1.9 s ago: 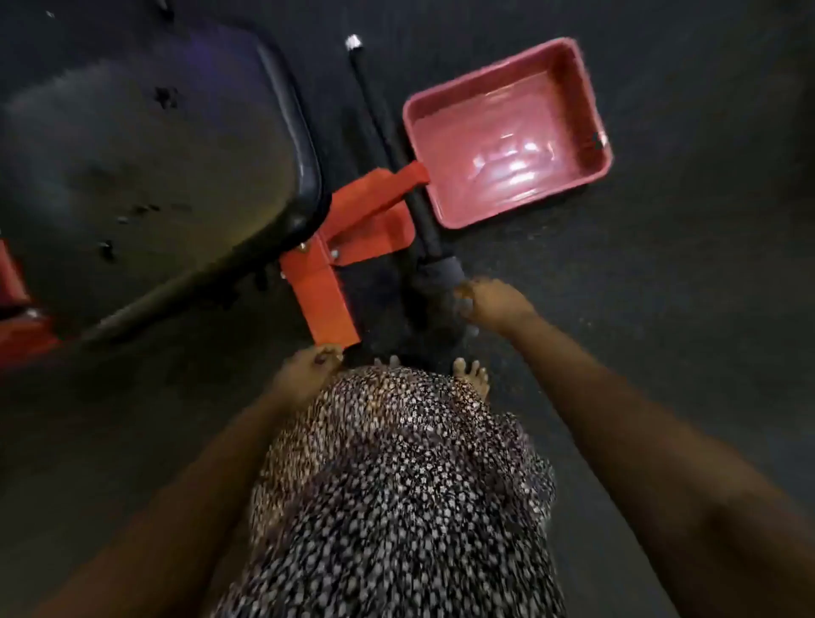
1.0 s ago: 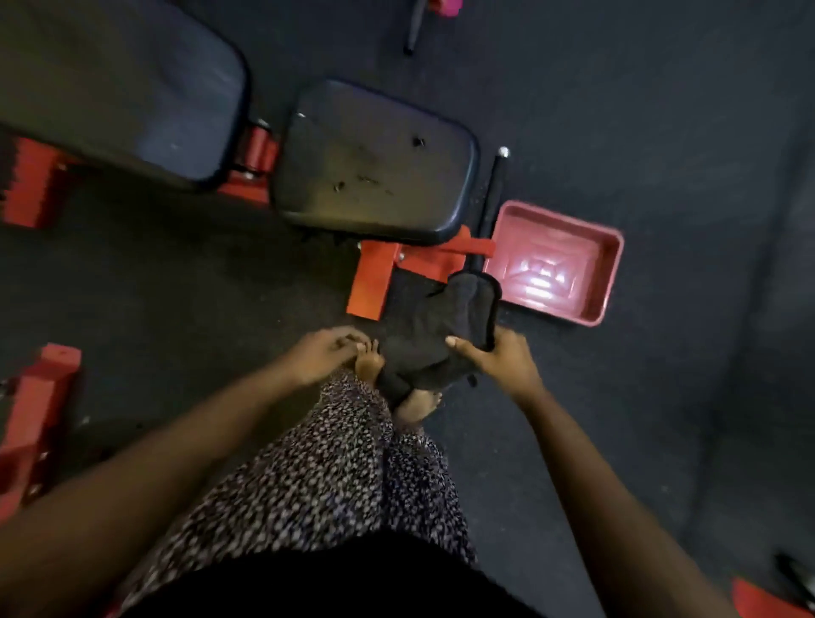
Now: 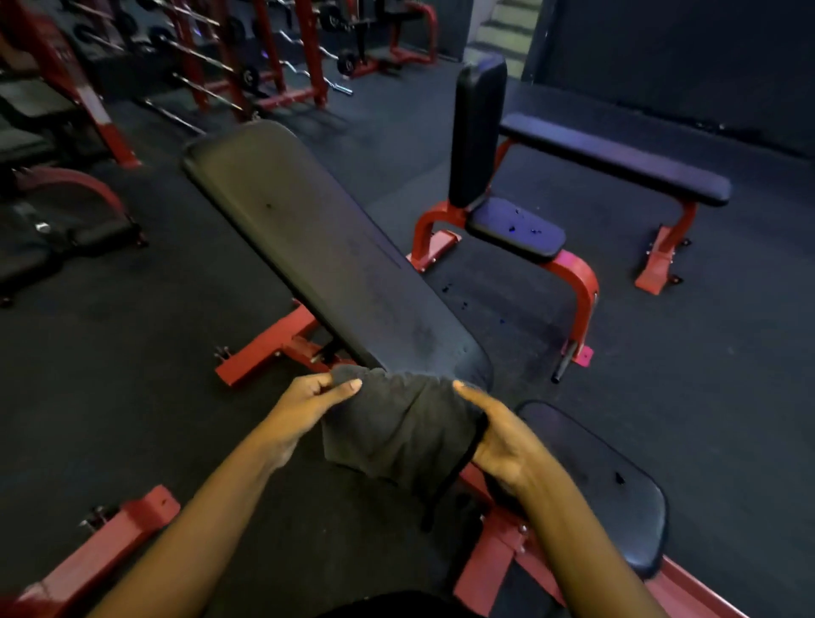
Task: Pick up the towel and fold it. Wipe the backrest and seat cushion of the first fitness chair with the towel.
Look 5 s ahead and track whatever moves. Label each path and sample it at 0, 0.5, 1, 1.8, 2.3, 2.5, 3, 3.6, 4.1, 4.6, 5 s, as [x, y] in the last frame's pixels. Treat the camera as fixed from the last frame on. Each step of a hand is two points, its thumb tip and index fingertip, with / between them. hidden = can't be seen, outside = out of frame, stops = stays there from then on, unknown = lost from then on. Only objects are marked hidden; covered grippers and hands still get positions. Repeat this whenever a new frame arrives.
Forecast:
dark grey towel: [401, 427] [269, 351] [221, 253] [167, 220] [194, 244] [196, 254] [187, 236] [212, 197] [255, 151] [204, 138] [209, 143]
left hand: [333, 362]/[344, 362] [218, 302]/[224, 301] [149, 237]/[151, 226] [143, 216]/[164, 183] [150, 201]/[178, 222] [156, 216]/[166, 223] [170, 237]/[173, 195] [186, 175]/[212, 188] [156, 156]/[157, 166] [175, 151]/[171, 165] [181, 165]/[170, 170]
right hand: [432, 359]/[414, 367] [317, 278]/[308, 289] [258, 212]/[266, 227] [158, 183]/[164, 182] [200, 207]/[233, 231] [214, 233]/[259, 241] [188, 221]/[185, 206] [186, 186]/[232, 168] [244, 127]/[251, 99] [179, 154]/[172, 115] [202, 137]/[190, 106]

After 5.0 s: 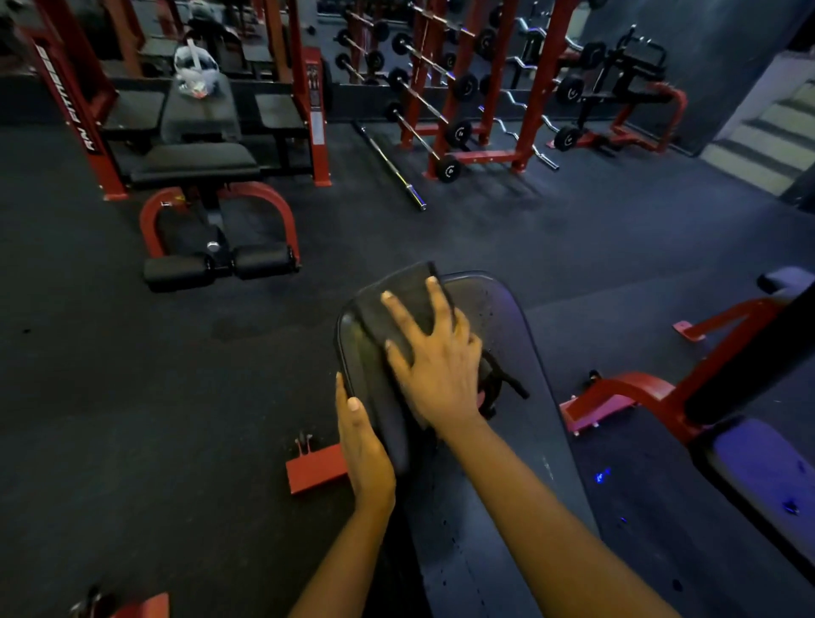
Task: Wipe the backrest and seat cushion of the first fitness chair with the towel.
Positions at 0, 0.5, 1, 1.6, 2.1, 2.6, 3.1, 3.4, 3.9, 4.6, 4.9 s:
dark grey towel: [410, 342] [510, 317] [430, 438] [592, 477] [508, 521] outside [618, 606] outside outside outside outside
left hand: [351, 395]/[336, 370] [359, 389]/[339, 372] [420, 382]/[431, 334] [458, 428]/[464, 395] [462, 433]/[468, 397] [531, 579]/[536, 522] [512, 617]/[521, 555] [500, 609]/[523, 557] [499, 606]/[519, 554] outside outside
right hand: [404, 336]/[410, 288] [488, 302]/[513, 269] [366, 444]/[412, 393] [580, 452]/[621, 443] [477, 491]/[534, 473] outside [601, 582]/[664, 575] [613, 612]/[665, 602] outside outside outside

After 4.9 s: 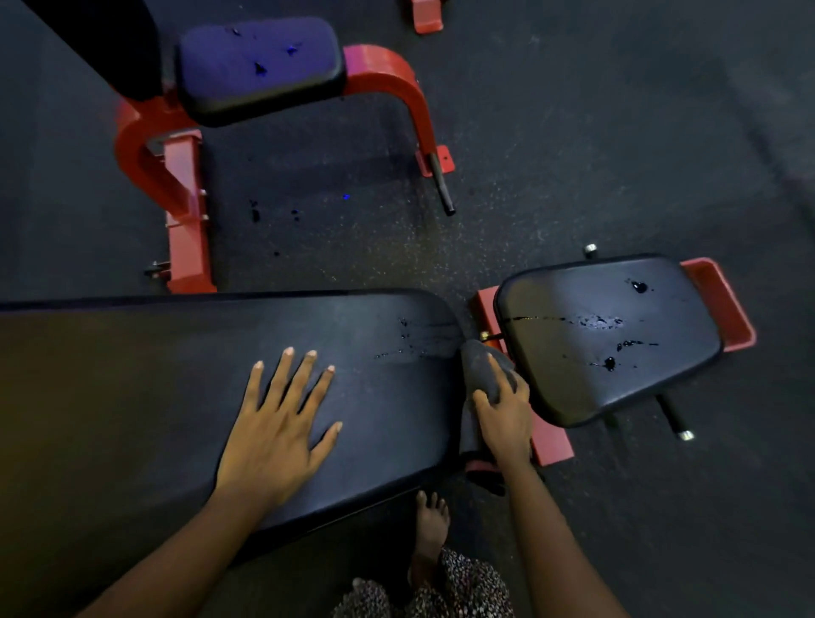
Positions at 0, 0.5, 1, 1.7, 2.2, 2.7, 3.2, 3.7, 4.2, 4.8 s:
dark grey towel: [484, 401] [375, 326] [465, 327] [494, 446] [387, 508] [196, 597] outside outside outside hidden
left hand: [336, 417]/[317, 376] [335, 417]/[319, 372] [335, 425]/[321, 369] [334, 425]/[322, 371] [266, 505]/[294, 432] outside outside outside outside unknown
right hand: [477, 391]/[494, 352] [362, 336]/[366, 285] [454, 312]/[455, 295] [480, 433]/[511, 430] [377, 497]/[433, 517] [150, 585]/[258, 579] outside/[186, 616] outside outside unknown

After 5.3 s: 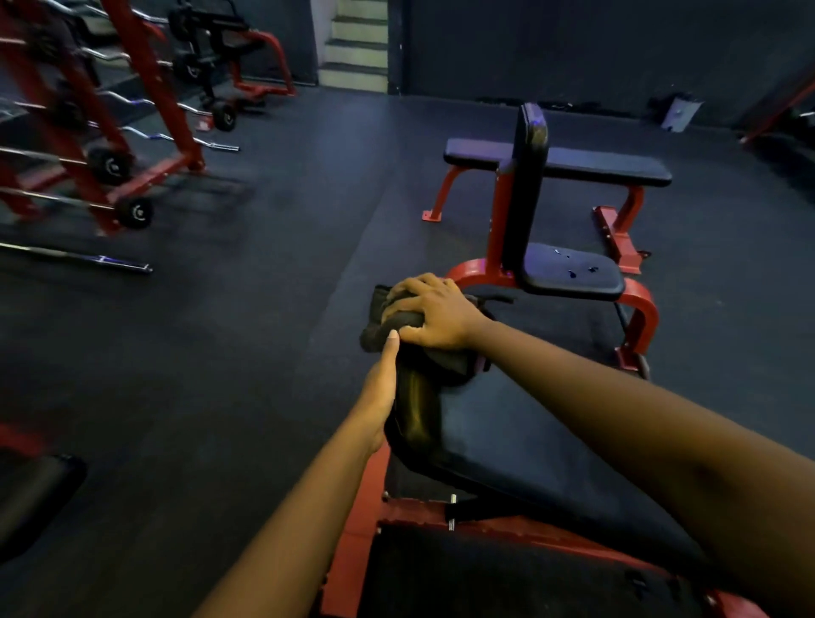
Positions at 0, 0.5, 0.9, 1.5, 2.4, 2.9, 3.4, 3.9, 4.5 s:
dark grey towel: [414, 331] [451, 300] [493, 319] [609, 391] [662, 425] [729, 473] [787, 548] outside outside
left hand: [406, 323]/[419, 348] [442, 316]/[401, 326] [488, 341]/[455, 297] [636, 417]/[626, 378] [690, 463]/[659, 439] [754, 500]/[747, 467] [744, 506]/[719, 479] [771, 512]/[740, 492] [768, 521]/[740, 502]
right hand: [396, 324]/[385, 310] [427, 281]/[421, 276] [479, 304]/[476, 291] [606, 379]/[600, 365] [657, 407]/[651, 403] [724, 456]/[719, 457] [788, 545]/[785, 539] outside outside/[812, 468]

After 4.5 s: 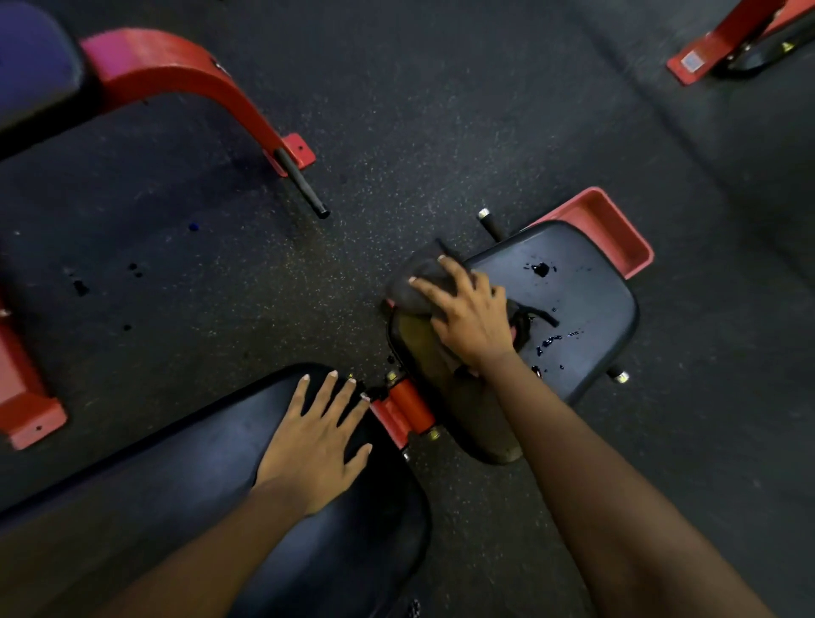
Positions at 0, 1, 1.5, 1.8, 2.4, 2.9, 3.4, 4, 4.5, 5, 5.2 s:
dark grey towel: [446, 296] [556, 336] [590, 245] [544, 258] [574, 225] [642, 294] [596, 393] [508, 487] [414, 387] [472, 417] [427, 369]
left hand: [369, 446]/[357, 403] [500, 375]/[475, 325] [539, 330]/[508, 294] [532, 335]/[501, 300] [529, 335]/[504, 294] [532, 335]/[505, 295] [535, 349]/[517, 304] [346, 494]/[322, 457] [340, 506]/[328, 453] [345, 495]/[344, 423] [346, 491]/[342, 423]
right hand: [433, 316]/[420, 275] [551, 367]/[539, 321] [588, 261]/[581, 219] [543, 284]/[518, 251] [571, 217]/[550, 197] [642, 293]/[648, 274] [585, 378]/[625, 379] [480, 476]/[532, 464] [393, 418]/[380, 372] [476, 473]/[434, 435] [410, 405]/[387, 386]

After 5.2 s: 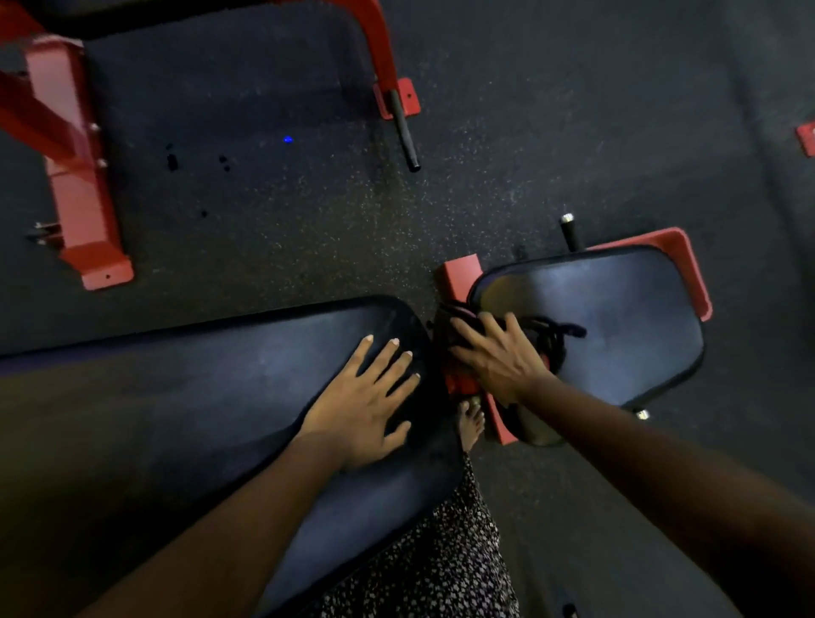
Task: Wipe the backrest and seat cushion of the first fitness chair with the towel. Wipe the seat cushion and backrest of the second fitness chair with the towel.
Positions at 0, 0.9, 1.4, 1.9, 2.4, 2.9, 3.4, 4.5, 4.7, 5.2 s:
dark grey towel: [497, 342] [568, 261] [671, 268] [731, 320] outside outside outside outside outside outside
left hand: [415, 415]/[423, 360] [549, 260]/[516, 255] [635, 263]/[601, 245] [665, 283]/[635, 254] [672, 529]/[649, 486] outside outside outside outside outside
right hand: [471, 368]/[454, 344] [562, 239]/[551, 220] [674, 251]/[659, 239] [743, 329]/[752, 298] outside outside outside outside outside outside

